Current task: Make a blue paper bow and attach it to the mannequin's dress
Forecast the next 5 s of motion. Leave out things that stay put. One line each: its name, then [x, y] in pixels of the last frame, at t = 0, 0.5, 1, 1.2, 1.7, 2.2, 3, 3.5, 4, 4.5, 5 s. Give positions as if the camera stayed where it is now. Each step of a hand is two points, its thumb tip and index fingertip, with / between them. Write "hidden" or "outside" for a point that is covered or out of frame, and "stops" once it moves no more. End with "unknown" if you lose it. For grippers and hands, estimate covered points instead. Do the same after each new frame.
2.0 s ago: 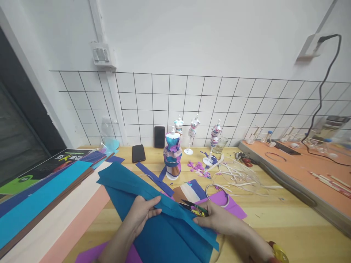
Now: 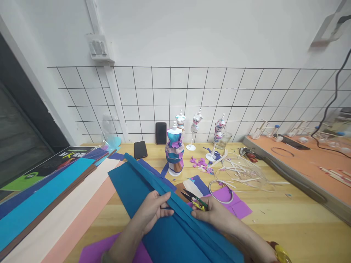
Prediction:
teal blue crepe paper sheet: [167, 218] [165, 217] [160, 213] [160, 212] [158, 211] [157, 210] [155, 210] [156, 209] [155, 207] [157, 209] [155, 205]
yellow and black thread snips: [197, 202] [196, 194] [207, 225] [211, 234] [208, 234] [203, 234] [197, 228] [196, 227] [196, 226] [195, 226] [194, 223]
left hand: [172, 191]/[169, 195] [182, 203]/[181, 204] [183, 208]/[180, 207] [182, 208]/[175, 206] [183, 210]/[180, 204] [182, 211]/[180, 204] [182, 209]/[182, 205] [182, 210]/[181, 205] [182, 210]/[180, 204] [182, 209]/[182, 205] [181, 209]/[184, 208]
right hand: [191, 213]/[195, 216] [196, 196]/[197, 212] [202, 215]/[205, 237] [206, 223]/[212, 247] [204, 222]/[209, 250] [196, 216]/[200, 245] [193, 209]/[192, 236] [192, 210]/[195, 237] [190, 211]/[194, 237] [190, 212]/[195, 239] [188, 209]/[191, 234]

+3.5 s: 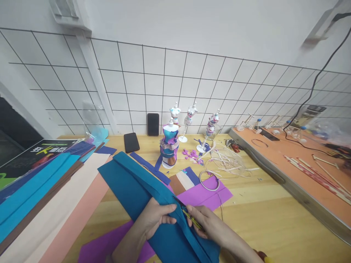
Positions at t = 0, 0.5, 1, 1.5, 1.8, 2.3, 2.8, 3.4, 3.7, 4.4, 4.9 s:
teal blue crepe paper sheet: [154, 205] [153, 203] [155, 205] [153, 201] [153, 201] [154, 201] [152, 199] [150, 197] [150, 198] [150, 196] [150, 195]
yellow and black thread snips: [191, 217] [191, 216] [190, 216] [189, 214] [187, 213] [185, 213] [184, 211] [183, 210] [182, 209] [177, 200] [176, 198]
left hand: [179, 204]/[176, 199] [179, 204]/[176, 198] [179, 204]/[178, 198] [178, 204]/[180, 201] [178, 203]/[182, 202] [178, 204]/[181, 202] [178, 204]/[181, 202] [179, 203]/[180, 201] [179, 205]/[179, 200] [179, 204]/[177, 198] [166, 187]/[167, 194]
right hand: [187, 203]/[189, 225] [186, 204]/[189, 225] [185, 205]/[189, 226] [184, 203]/[186, 223] [182, 200]/[184, 220] [181, 200]/[185, 220] [181, 199]/[184, 220] [179, 199]/[183, 219] [178, 198]/[183, 218] [175, 195]/[181, 214] [175, 195]/[180, 213]

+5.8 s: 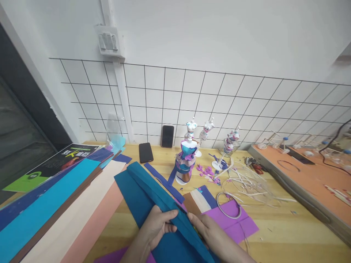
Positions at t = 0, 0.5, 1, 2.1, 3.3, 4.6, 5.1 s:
teal blue crepe paper sheet: [166, 216] [165, 215] [165, 216] [166, 220] [166, 223] [167, 218] [165, 221]
yellow and black thread snips: [187, 214] [187, 216] [186, 215] [183, 213] [184, 214] [179, 208] [178, 209]
left hand: [181, 210]/[179, 209] [180, 210]/[179, 209] [181, 209]/[180, 208] [175, 203]/[176, 205] [173, 204]/[173, 200] [171, 200]/[171, 199] [166, 198]/[165, 193]
right hand: [188, 213]/[198, 234] [187, 214]/[196, 234] [186, 212]/[195, 234] [181, 210]/[191, 229] [178, 204]/[192, 224] [175, 201]/[188, 223] [173, 200]/[187, 219]

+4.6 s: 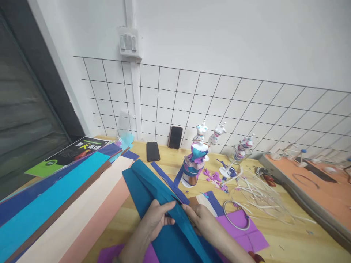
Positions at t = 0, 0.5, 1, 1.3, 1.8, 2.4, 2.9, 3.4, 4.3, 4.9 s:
yellow and black thread snips: [185, 210] [184, 211] [181, 208] [181, 209] [180, 207] [174, 199] [174, 199] [173, 199] [168, 195] [168, 194]
left hand: [177, 201]/[177, 200] [172, 198]/[171, 194] [171, 198]/[170, 193] [171, 199]/[170, 194] [167, 195]/[164, 192] [167, 196]/[165, 192] [167, 196]/[165, 193] [163, 192]/[160, 190] [163, 193]/[161, 191] [160, 190]/[158, 190]
right hand: [181, 203]/[193, 227] [179, 202]/[193, 223] [176, 199]/[187, 218] [176, 199]/[187, 218] [176, 199]/[189, 218] [171, 195]/[183, 212] [172, 196]/[183, 212] [172, 197]/[183, 211] [169, 193]/[181, 206] [169, 194]/[180, 205]

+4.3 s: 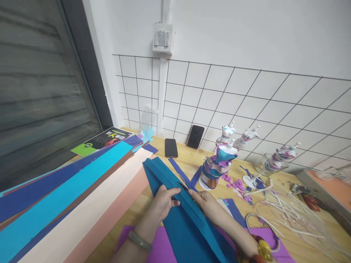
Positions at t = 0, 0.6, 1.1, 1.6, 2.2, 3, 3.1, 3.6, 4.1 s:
teal blue crepe paper sheet: [186, 218] [187, 217] [186, 217] [186, 217] [186, 217] [185, 216] [185, 216] [185, 217] [192, 226]
yellow and black thread snips: [188, 191] [187, 191] [186, 189] [184, 187] [184, 188] [180, 183] [180, 184] [181, 185] [228, 214]
left hand: [182, 189]/[180, 187] [180, 185]/[177, 184] [179, 185]/[175, 184] [179, 185]/[175, 183] [176, 182]/[173, 182] stops
right hand: [189, 190]/[200, 205] [188, 191]/[199, 205] [187, 188]/[198, 203] [185, 187]/[197, 201] [185, 188]/[196, 201] [181, 183]/[192, 196] [181, 183]/[193, 196] [181, 184]/[193, 196] [228, 207]/[239, 232]

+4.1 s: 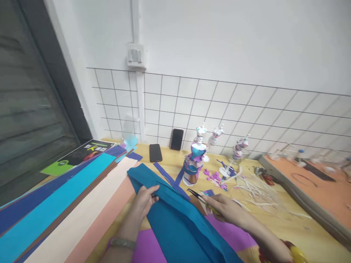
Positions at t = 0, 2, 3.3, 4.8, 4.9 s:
teal blue crepe paper sheet: [178, 221] [192, 259] [166, 237] [163, 241] [162, 242]
yellow and black thread snips: [204, 201] [278, 246] stops
left hand: [161, 185]/[157, 184] [168, 220]/[165, 228] [158, 205]/[155, 203] [131, 192]/[129, 191] [133, 188]/[131, 184]
right hand: [203, 195]/[213, 213] outside [160, 211]/[157, 211] stops

